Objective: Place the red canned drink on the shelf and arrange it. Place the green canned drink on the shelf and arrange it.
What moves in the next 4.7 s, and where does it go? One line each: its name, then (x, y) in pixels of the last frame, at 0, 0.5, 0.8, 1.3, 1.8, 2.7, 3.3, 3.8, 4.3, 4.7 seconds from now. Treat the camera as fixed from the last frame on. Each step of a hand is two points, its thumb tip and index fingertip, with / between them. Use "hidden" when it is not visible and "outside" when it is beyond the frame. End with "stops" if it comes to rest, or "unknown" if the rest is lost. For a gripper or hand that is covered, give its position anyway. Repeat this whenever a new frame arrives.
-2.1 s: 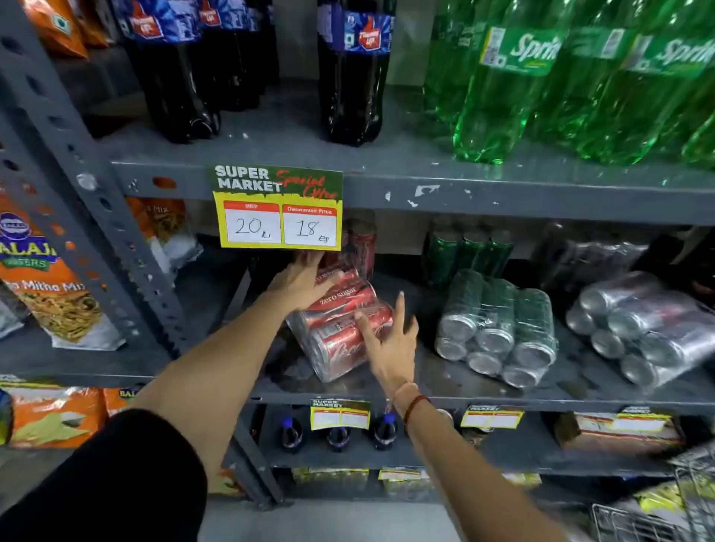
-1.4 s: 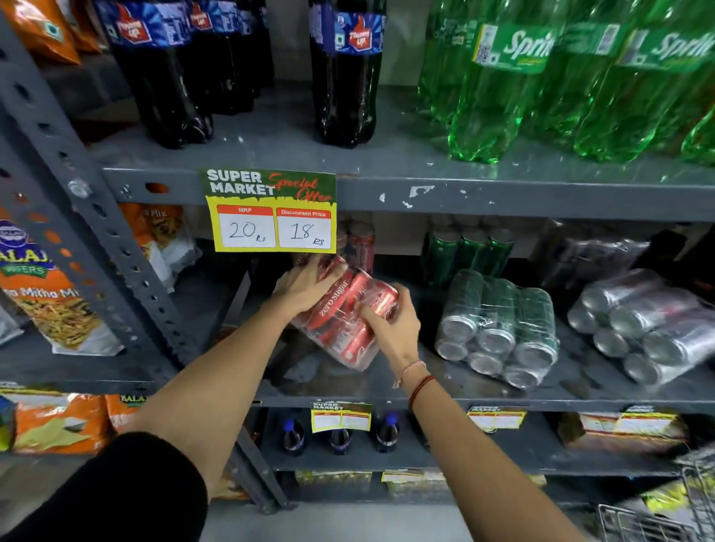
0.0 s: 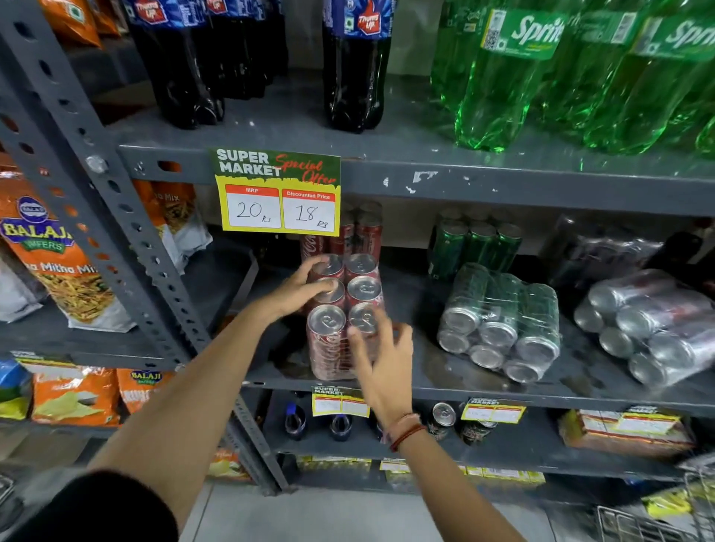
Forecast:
red Coca-Cola can six-pack: (344, 313) (345, 308) (325, 304) (327, 294) stops
green can six-pack: (500, 322) (500, 322) (500, 322) (500, 322) (500, 322) (498, 316) (513, 323) stops
left hand: (341, 284)/(335, 260) (391, 347)/(335, 312) (338, 346)/(305, 291) (301, 321)/(298, 268) (361, 293)/(351, 245) (492, 275)/(463, 260) (487, 338)/(469, 314) (515, 305)/(478, 282) (500, 284)/(495, 263) (511, 297)/(478, 276)
right hand: (352, 330)/(370, 303) (332, 278)/(333, 256) (338, 275)/(349, 252) (343, 283)/(369, 265) (443, 265)/(470, 252) (519, 292)/(541, 278) (519, 354)/(555, 320) (531, 298)/(526, 271) (516, 323)/(536, 300) (544, 281)/(547, 264)

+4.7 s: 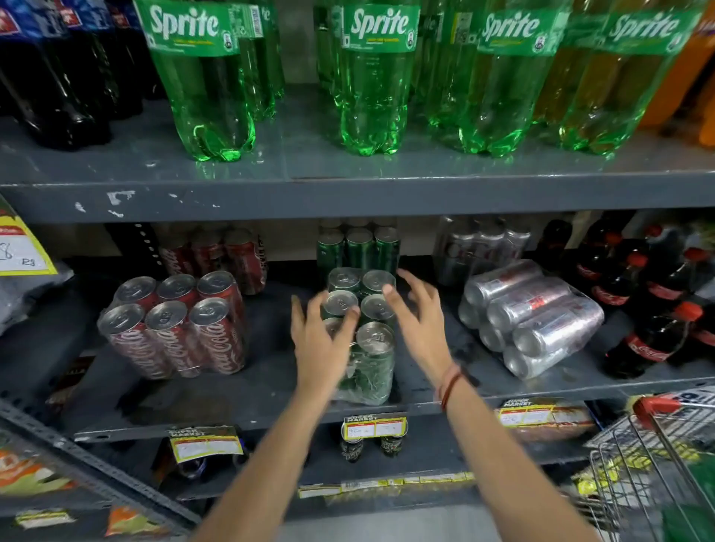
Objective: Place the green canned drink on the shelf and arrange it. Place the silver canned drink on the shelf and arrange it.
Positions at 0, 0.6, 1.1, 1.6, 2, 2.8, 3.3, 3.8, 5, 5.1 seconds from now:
silver Diet Coke can six-pack: (531, 317) (531, 317) (531, 317) (531, 317) (518, 320) (516, 310) (520, 319) (518, 320) (529, 318) (525, 317)
left hand: (356, 309)/(331, 289) (370, 355)/(336, 308) (344, 347)/(337, 289) (433, 276)/(400, 237) (561, 283)/(544, 265) (544, 273)/(516, 251) (533, 327)/(504, 300) (547, 300)/(500, 282) (612, 340)/(522, 303) (591, 345)/(520, 300)
right hand: (383, 289)/(394, 270) (371, 299)/(380, 275) (375, 315)/(398, 297) (491, 286)/(519, 269) (560, 295)/(604, 292) (536, 307)/(574, 275) (526, 351)/(560, 316) (554, 306)/(552, 284) (535, 285)/(533, 266) (538, 286)/(536, 266)

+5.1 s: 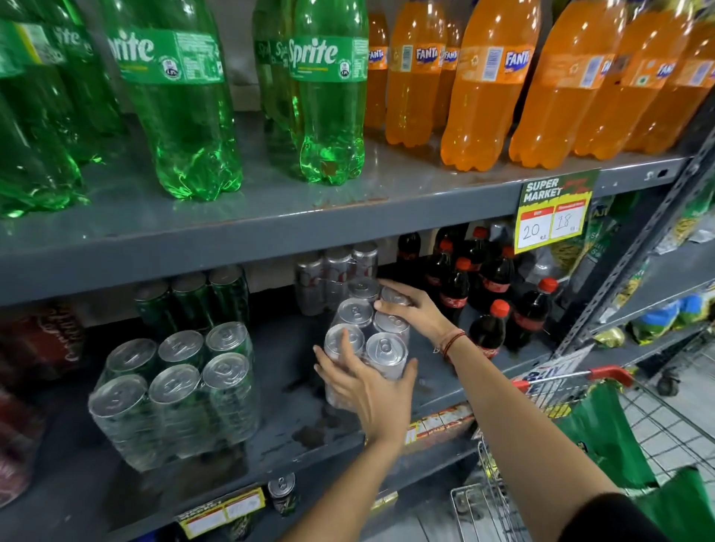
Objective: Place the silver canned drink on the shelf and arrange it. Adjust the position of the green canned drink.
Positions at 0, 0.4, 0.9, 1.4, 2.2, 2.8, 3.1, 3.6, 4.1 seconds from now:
green can six-pack: (177, 393) (177, 393) (177, 393) (177, 393) (177, 393) (174, 400) (176, 416) (175, 435) (168, 439)
silver Diet Coke can six-pack: (369, 341) (366, 332) (370, 348) (377, 360) stops
left hand: (423, 360)/(352, 328) (363, 360)/(335, 303) (363, 380)/(337, 320) (369, 395)/(343, 331) (142, 338)/(118, 307) (160, 442)/(125, 361) (149, 463)/(123, 376) (148, 484)/(113, 394) outside
right hand: (371, 308)/(375, 285) (379, 313)/(403, 289) (382, 328)/(401, 300) (393, 341)/(413, 310) (292, 324)/(326, 282) (191, 428)/(213, 339) (196, 444)/(216, 352) (199, 465)/(211, 367) outside/(47, 339)

